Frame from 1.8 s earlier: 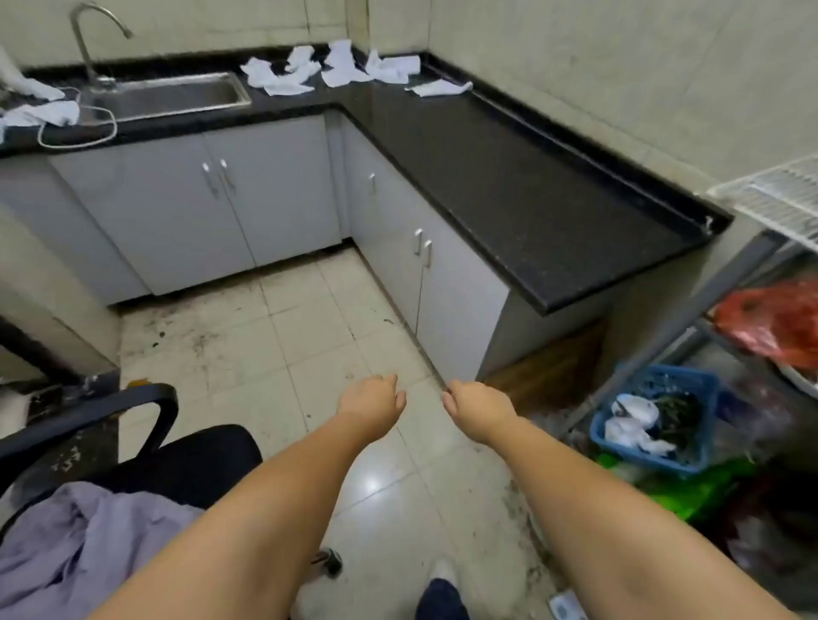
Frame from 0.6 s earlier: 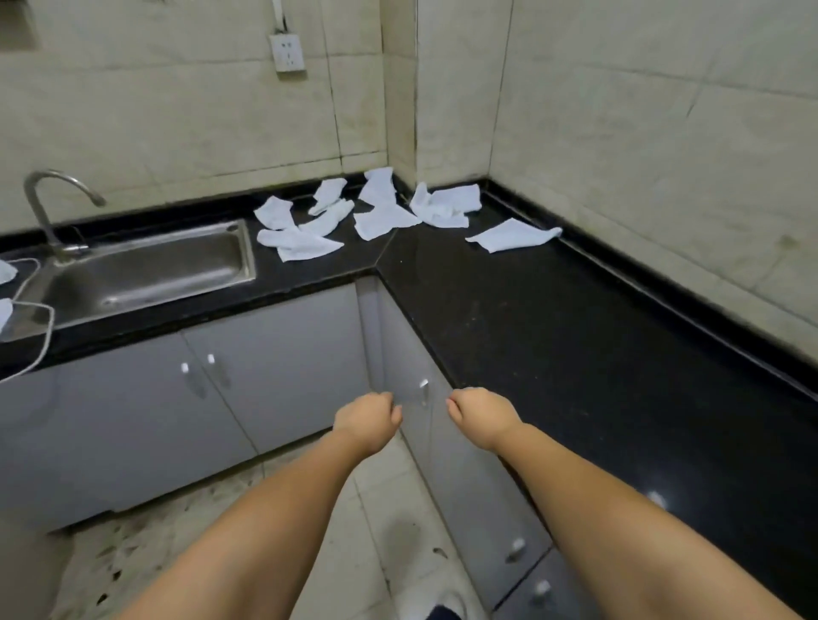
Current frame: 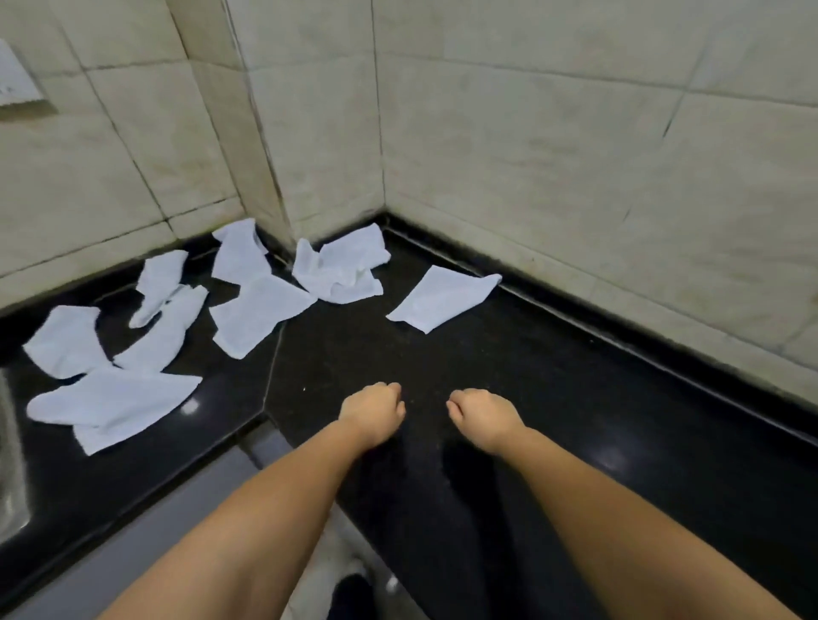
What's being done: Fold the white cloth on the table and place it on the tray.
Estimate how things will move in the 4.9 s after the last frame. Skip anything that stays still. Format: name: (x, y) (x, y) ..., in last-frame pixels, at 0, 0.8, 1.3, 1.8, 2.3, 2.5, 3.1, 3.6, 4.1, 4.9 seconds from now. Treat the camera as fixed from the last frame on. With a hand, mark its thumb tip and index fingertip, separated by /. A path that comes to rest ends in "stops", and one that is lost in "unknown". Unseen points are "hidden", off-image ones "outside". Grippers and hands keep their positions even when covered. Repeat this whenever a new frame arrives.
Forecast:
white cloth: (441, 298) (439, 293) (430, 295) (420, 333) (395, 396) (408, 356) (413, 367) (421, 391) (425, 393) (390, 388)
left hand: (403, 397)/(395, 398) (404, 312)/(406, 317) (405, 283)/(408, 290) (374, 306)/(377, 314) (335, 388)/(332, 396) (352, 318)/(355, 323) (353, 346)/(357, 350) (376, 350)/(373, 354) (384, 345)/(379, 339) (333, 364)/(327, 364)
right hand: (447, 397)/(454, 409) (421, 319)/(424, 323) (425, 294)/(426, 291) (477, 339)/(468, 339) (463, 427)/(453, 434) (478, 344)/(467, 347) (479, 400)/(473, 399) (490, 395)/(487, 401) (491, 383)/(499, 380) (371, 341)/(372, 337)

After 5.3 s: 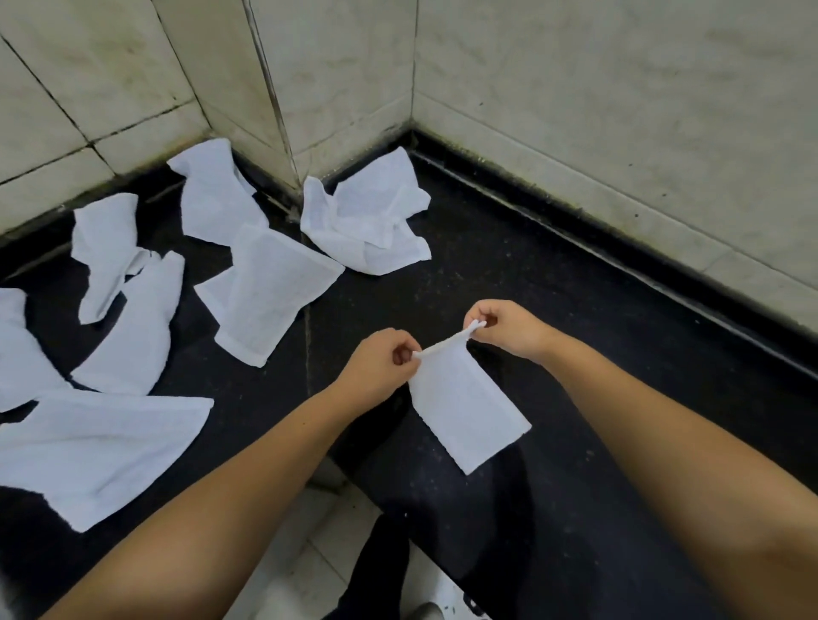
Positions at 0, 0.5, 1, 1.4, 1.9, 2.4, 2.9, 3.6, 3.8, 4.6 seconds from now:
white cloth: (465, 404) (476, 420) (475, 422) (484, 420) (614, 506) outside hidden hidden hidden hidden
left hand: (417, 358)/(421, 356) (463, 448)/(465, 443) (438, 415)/(412, 420) (442, 416)/(435, 418) (542, 455)/(549, 442) outside unknown
right hand: (469, 332)/(465, 335) (527, 427)/(511, 422) (496, 385)/(503, 393) (505, 395)/(511, 396) (641, 478)/(646, 475) outside unknown

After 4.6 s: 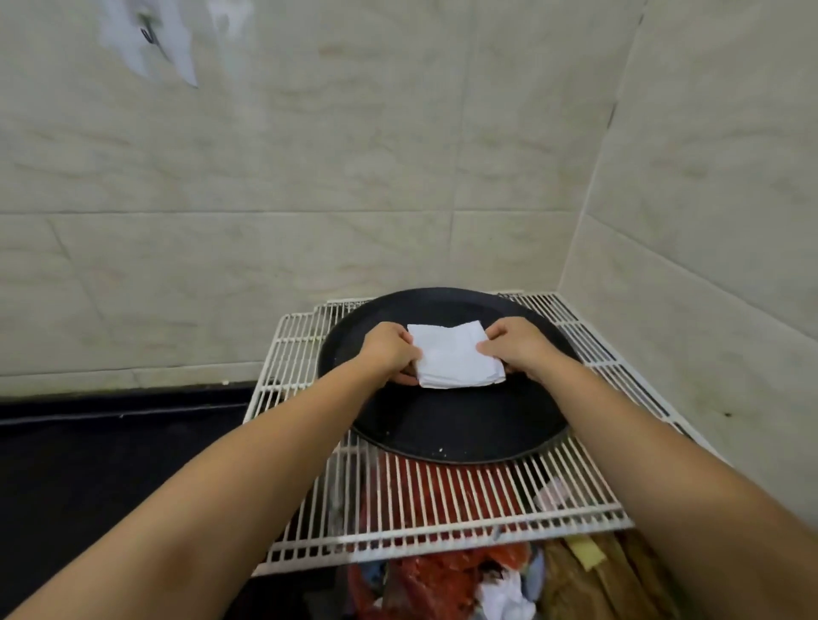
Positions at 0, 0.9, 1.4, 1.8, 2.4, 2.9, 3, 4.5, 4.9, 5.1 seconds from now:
white cloth: (454, 354) (421, 401) hidden hidden hidden hidden hidden hidden hidden hidden
left hand: (415, 355)/(412, 349) outside unknown
right hand: (480, 347)/(481, 350) (86, 414)/(104, 406) outside outside outside outside outside outside outside outside

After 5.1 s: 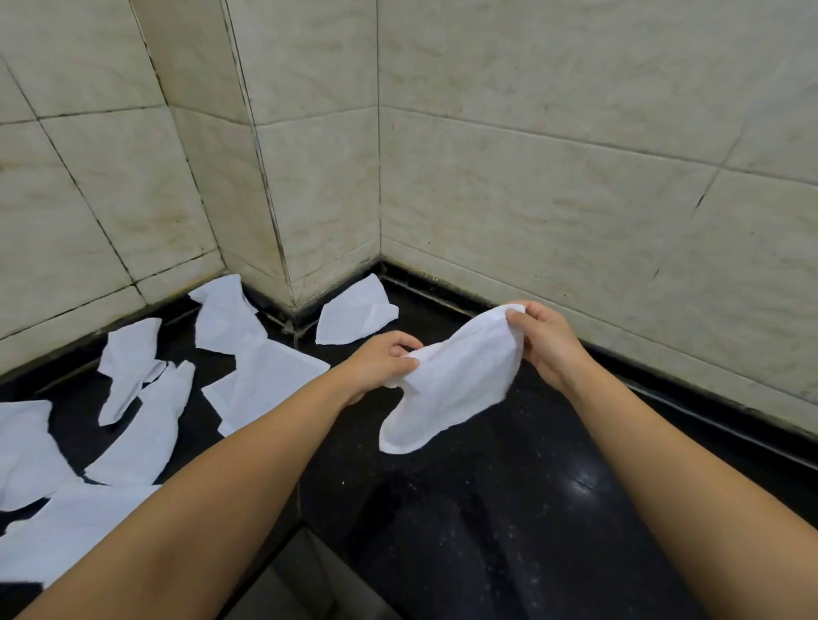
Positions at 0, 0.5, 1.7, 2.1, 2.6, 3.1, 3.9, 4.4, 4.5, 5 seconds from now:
white cloth: (455, 377) (453, 365) (436, 432) (438, 451) (444, 455) (445, 473) (403, 444) (402, 453) (403, 455) (417, 437)
left hand: (417, 362)/(423, 352) (407, 358)/(423, 332) (384, 381)/(388, 384) (385, 459)/(390, 458) (434, 427)/(431, 429) (477, 429)/(505, 429) (378, 412)/(391, 412) (364, 425)/(351, 434) (378, 440)/(353, 442) (391, 443)/(386, 442)
right hand: (506, 313)/(496, 314) (508, 308)/(498, 307) (492, 389)/(489, 391) (506, 469)/(500, 468) (506, 453)/(512, 459) (503, 465)/(512, 466) (394, 466)/(391, 454) (437, 426)/(441, 426) (431, 438)/(444, 439) (448, 436)/(444, 432)

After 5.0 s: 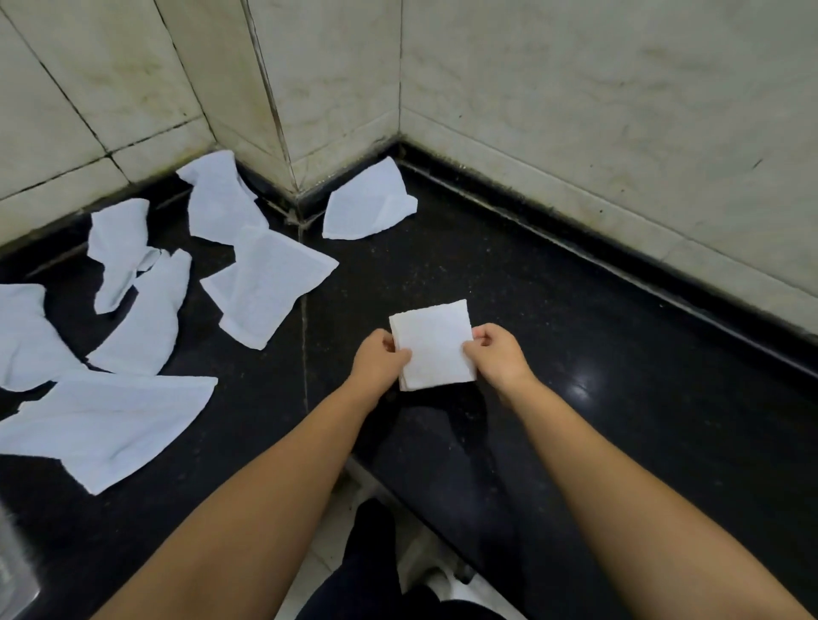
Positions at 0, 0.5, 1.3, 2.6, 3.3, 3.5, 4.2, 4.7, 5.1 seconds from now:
white cloth: (433, 345) (557, 431) hidden hidden hidden hidden hidden hidden hidden
left hand: (405, 351)/(400, 349) (523, 420)/(534, 406) outside unknown
right hand: (467, 347)/(464, 343) (596, 470)/(587, 433) unknown

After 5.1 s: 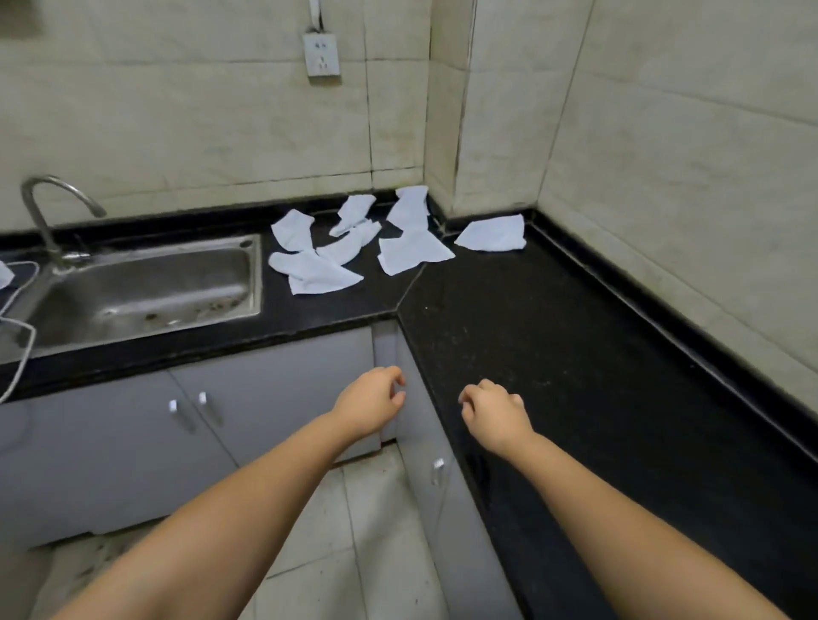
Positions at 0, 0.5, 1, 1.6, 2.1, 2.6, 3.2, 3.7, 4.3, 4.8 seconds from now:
white cloth: (412, 251) (412, 251) (411, 244) (429, 227) (490, 220) (474, 293) (482, 302) (479, 307) (466, 292) (458, 285)
left hand: (401, 388)/(400, 382) (389, 287)/(392, 285) (384, 263)/(388, 263) (404, 216)/(404, 230) (455, 178)/(461, 189) (434, 293)/(435, 297) (449, 271)/(444, 273) (500, 286)/(523, 287) (496, 273)/(510, 277) (437, 276)/(447, 274)
right hand: (466, 399)/(461, 396) (432, 295)/(430, 300) (381, 277)/(389, 272) (456, 209)/(453, 210) (544, 176)/(536, 176) (511, 319)/(507, 319) (527, 292)/(527, 298) (519, 307)/(530, 319) (493, 289)/(494, 289) (444, 288)/(444, 286)

